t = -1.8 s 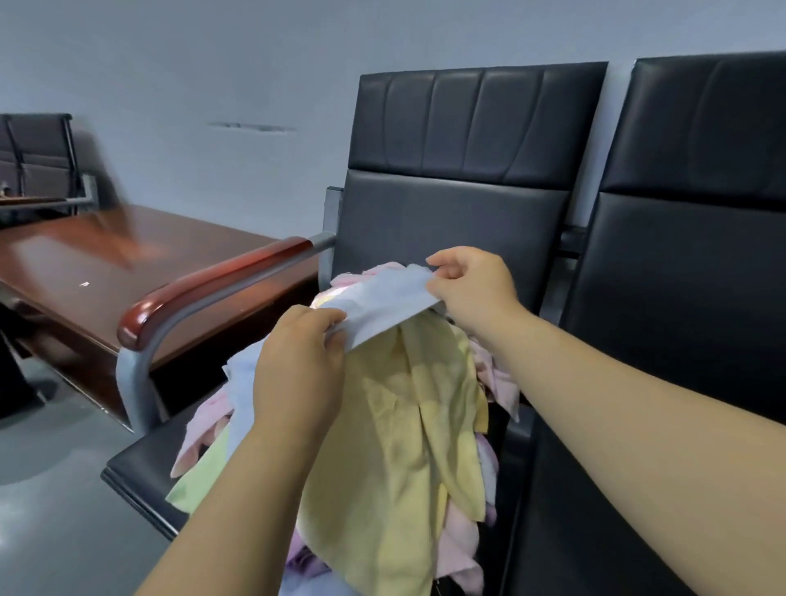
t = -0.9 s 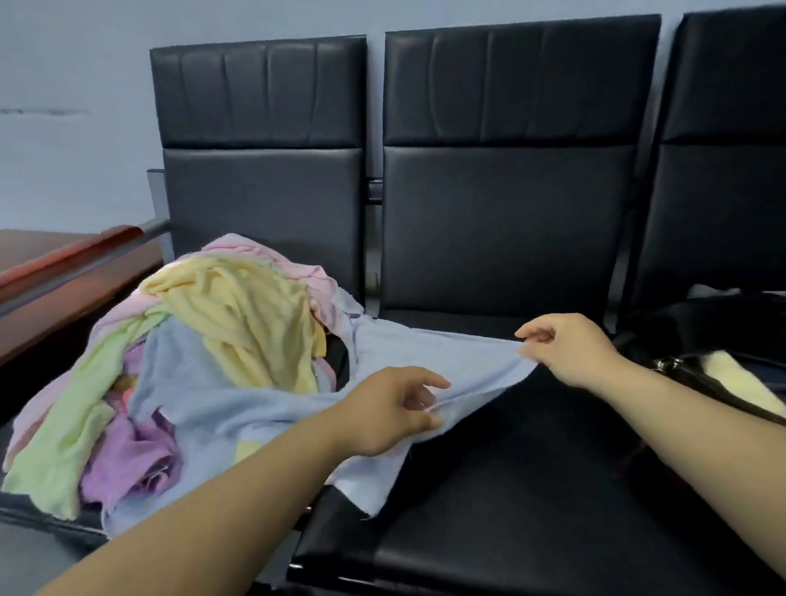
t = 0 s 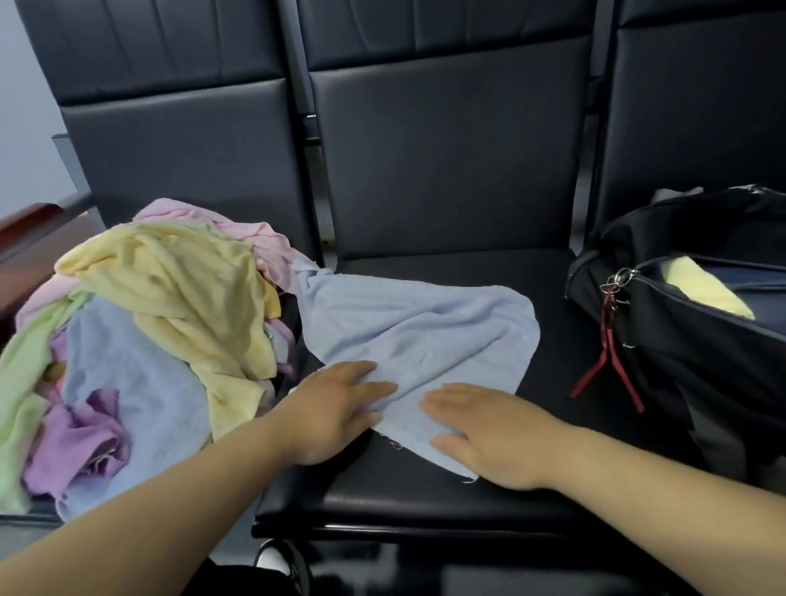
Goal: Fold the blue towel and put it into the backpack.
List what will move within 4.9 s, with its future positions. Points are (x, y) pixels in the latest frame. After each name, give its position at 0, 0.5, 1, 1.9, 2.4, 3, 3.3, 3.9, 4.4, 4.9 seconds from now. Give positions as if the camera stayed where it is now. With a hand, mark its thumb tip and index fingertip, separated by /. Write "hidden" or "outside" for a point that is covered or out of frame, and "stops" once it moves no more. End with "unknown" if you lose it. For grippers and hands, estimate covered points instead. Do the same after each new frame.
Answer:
light blue towel: (415, 347) (428, 344) (426, 348) (446, 350) (452, 341) (444, 342) (449, 348) (454, 351) (455, 340) (453, 320)
left hand: (377, 414)/(390, 384) (401, 413)/(416, 373) (399, 387)/(413, 371) (416, 376)/(427, 371) (425, 353)/(431, 346) (407, 366)/(427, 374) (393, 323)/(419, 334) (423, 345)/(424, 339) (414, 303)/(431, 299) (409, 286)/(423, 284)
right hand: (432, 431)/(418, 397) (474, 425)/(471, 407) (520, 374)/(499, 373) (517, 363)/(507, 366) (514, 320)/(501, 318) (503, 315)/(485, 313) (504, 384)/(490, 397) (509, 372)/(493, 387) (500, 390)/(484, 387) (492, 340)/(493, 337)

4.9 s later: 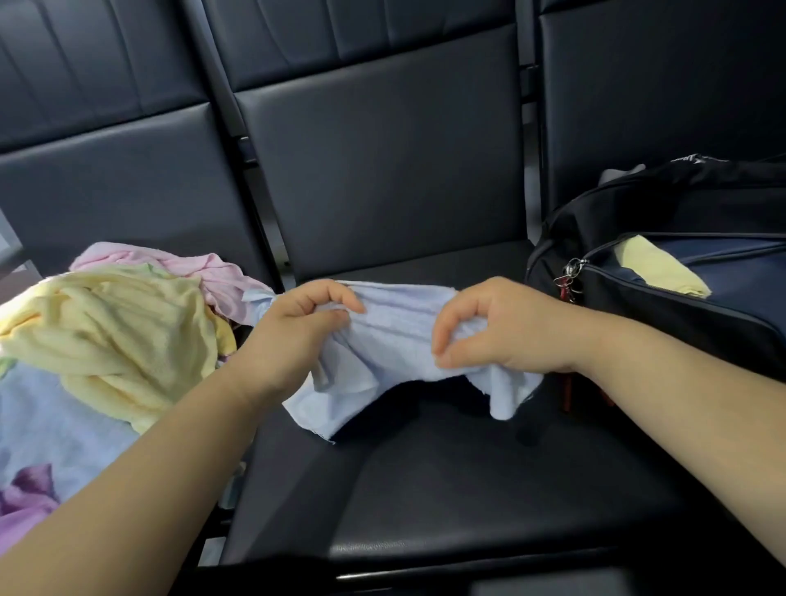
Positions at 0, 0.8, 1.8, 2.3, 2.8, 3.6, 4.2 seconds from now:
light blue towel: (395, 342) (394, 345) (423, 405) (380, 337) (321, 78) (423, 426) (431, 420)
left hand: (348, 310)/(360, 307) (345, 311)/(363, 314) (352, 384)/(365, 382) (230, 242)/(253, 210) outside (299, 448)/(336, 425) (349, 384)/(368, 378)
right hand: (438, 358)/(437, 357) (451, 373)/(442, 379) (505, 439)/(497, 438) (508, 208)/(468, 183) outside (525, 416)/(494, 403) (479, 365)/(456, 364)

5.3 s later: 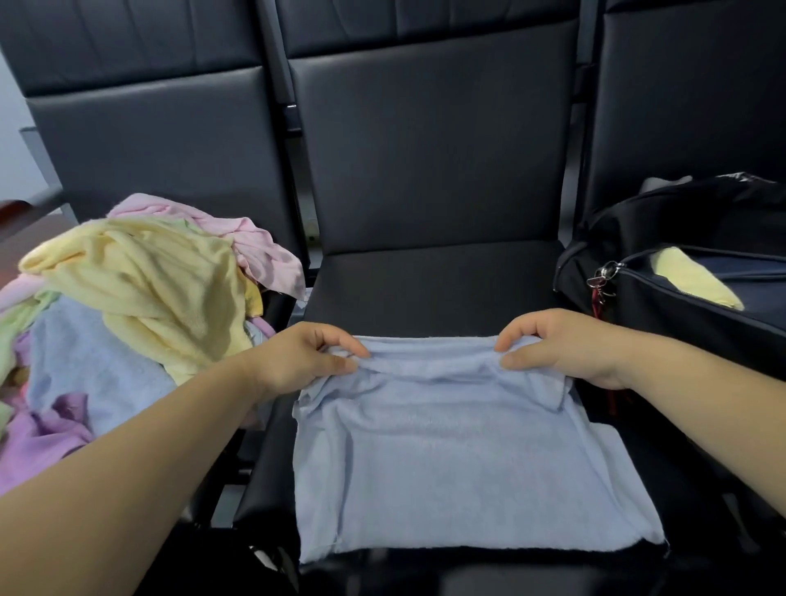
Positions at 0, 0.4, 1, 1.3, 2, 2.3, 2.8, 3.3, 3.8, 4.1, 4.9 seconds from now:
light blue towel: (454, 445) (454, 444) (453, 445) (453, 448) (453, 447) (453, 446) (452, 446) (454, 444) (450, 434) (442, 427) (400, 64)
left hand: (356, 365)/(366, 357) (347, 333)/(358, 330) (334, 350)/(330, 350) (326, 342)/(326, 348) (331, 345)/(330, 352) (328, 343)/(328, 352) (328, 341)/(327, 346) (331, 341)/(319, 345) (319, 334)/(286, 326) (293, 316)/(284, 317) outside
right hand: (498, 363)/(495, 353) (501, 329)/(507, 342) (524, 357)/(514, 357) (522, 363)/(535, 379) (526, 356)/(541, 357) (533, 354)/(547, 362) (546, 330)/(530, 327) (550, 340)/(546, 345) (542, 327)/(530, 323) (536, 308)/(531, 298) outside

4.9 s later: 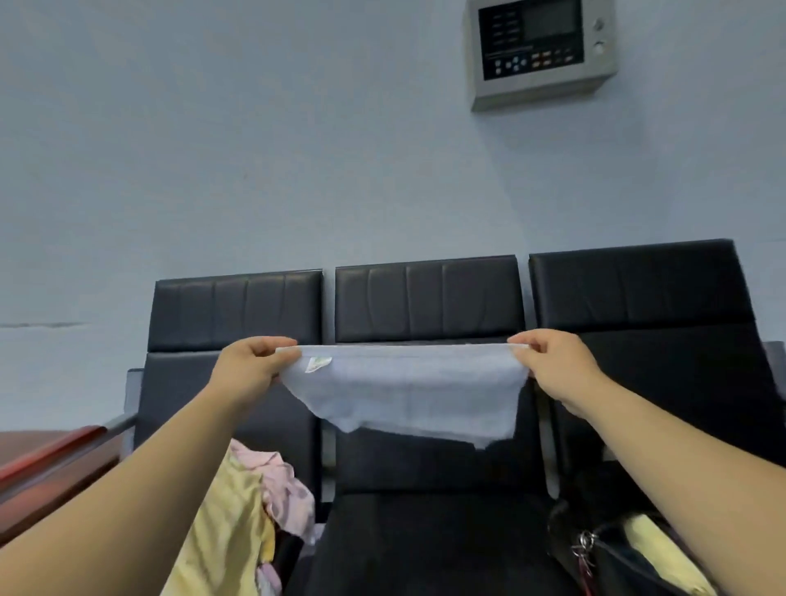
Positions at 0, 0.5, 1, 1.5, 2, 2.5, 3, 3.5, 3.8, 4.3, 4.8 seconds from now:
light blue towel: (411, 391) (415, 508) (415, 431) outside outside outside outside outside outside outside outside
left hand: (298, 351)/(297, 347) (303, 383)/(302, 380) (299, 400)/(302, 394) outside (314, 593)/(311, 594) (319, 575)/(313, 577) (295, 552)/(303, 546) outside/(382, 567) outside/(382, 565) outside/(382, 565) outside
right hand: (518, 343)/(509, 338) (506, 373)/(500, 368) (523, 377)/(513, 368) outside outside/(503, 590) outside/(445, 570) outside/(445, 571) (490, 558)/(494, 538) (495, 559)/(498, 558) (524, 549)/(519, 542) outside

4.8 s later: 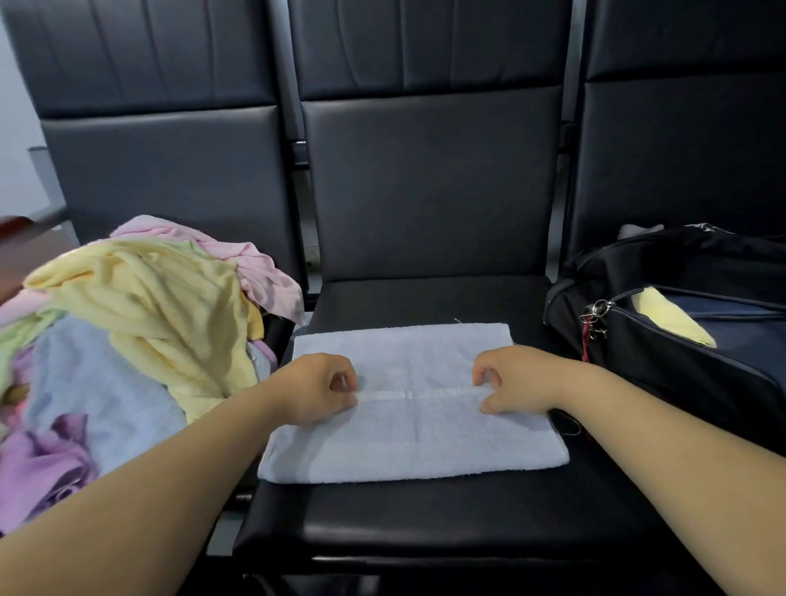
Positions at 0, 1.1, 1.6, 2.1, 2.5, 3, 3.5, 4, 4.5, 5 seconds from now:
light blue towel: (411, 403) (409, 373) (411, 373) (439, 372) (449, 366) (449, 360) (451, 429) (434, 394) (433, 393) (438, 403)
left hand: (352, 399)/(348, 394) (300, 317)/(309, 315) (399, 379)/(399, 356) (409, 373)/(404, 348) (442, 473)/(465, 447) (408, 395)/(410, 395) (394, 372)/(393, 367) (381, 333)/(383, 326) (399, 387)/(407, 383) (404, 461)/(412, 405)
right hand: (481, 406)/(476, 386) (509, 303)/(501, 296) (478, 354)/(465, 345) (489, 434)/(476, 421) (504, 448)/(489, 423) (514, 420)/(499, 404) (518, 383)/(509, 376) (485, 333)/(487, 325) (460, 416)/(447, 397) (482, 425)/(460, 411)

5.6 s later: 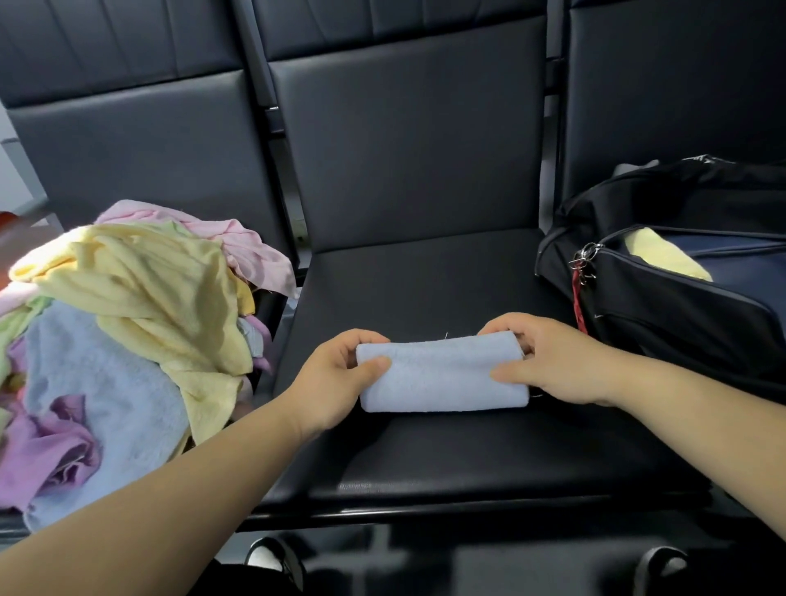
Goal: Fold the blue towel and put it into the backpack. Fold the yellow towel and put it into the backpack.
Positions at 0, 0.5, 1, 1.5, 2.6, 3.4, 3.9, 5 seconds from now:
light blue towel: (442, 375) (445, 363) (452, 371) (464, 383) outside (723, 256) outside hidden
large yellow towel: (150, 297) (150, 297) (150, 297) (150, 297) (150, 297) hidden hidden (185, 295)
left hand: (384, 361)/(388, 351) (389, 344)/(385, 328) (400, 352)/(415, 347) (409, 379)/(428, 347) (646, 205)/(661, 174) (637, 229)/(612, 191) (584, 234)/(568, 187) (104, 306)/(86, 281)
right hand: (496, 376)/(479, 346) (489, 335)/(489, 332) (502, 360)/(451, 365) (478, 390)/(452, 375) (767, 234)/(750, 178) (717, 261)/(702, 230) (655, 236)/(654, 193) (131, 321)/(130, 280)

